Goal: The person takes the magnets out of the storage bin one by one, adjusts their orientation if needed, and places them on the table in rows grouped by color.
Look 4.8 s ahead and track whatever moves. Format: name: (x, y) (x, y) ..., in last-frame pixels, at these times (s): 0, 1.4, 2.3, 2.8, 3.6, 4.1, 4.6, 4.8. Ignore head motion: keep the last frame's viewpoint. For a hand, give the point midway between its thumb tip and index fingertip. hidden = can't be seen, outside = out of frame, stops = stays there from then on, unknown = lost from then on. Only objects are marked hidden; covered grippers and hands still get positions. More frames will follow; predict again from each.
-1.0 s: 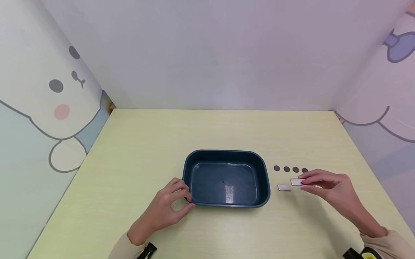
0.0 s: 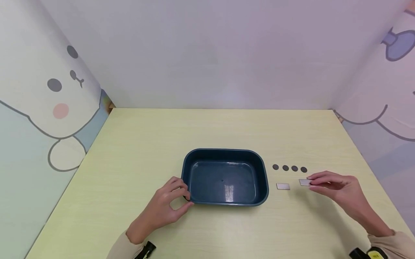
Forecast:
silver rectangular magnet: (283, 186) (283, 186) (291, 186) (290, 185) (291, 187) (290, 186) (287, 184) (287, 184)
right hand: (317, 188) (314, 191) (308, 190) (306, 189) (304, 190) (301, 191) (295, 189) (295, 188)

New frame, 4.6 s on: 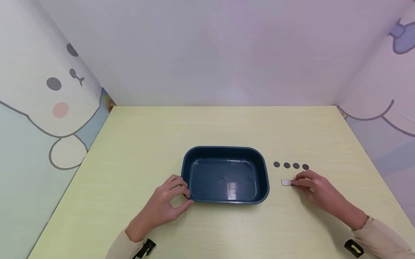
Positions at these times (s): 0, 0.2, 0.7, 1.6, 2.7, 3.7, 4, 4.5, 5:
silver rectangular magnet: (288, 182) (288, 182) (287, 181) (285, 182) (281, 179) (280, 180) stops
right hand: (296, 187) (296, 186) (299, 188) (292, 189) (292, 189) (292, 189) (292, 189) (298, 187) (311, 189)

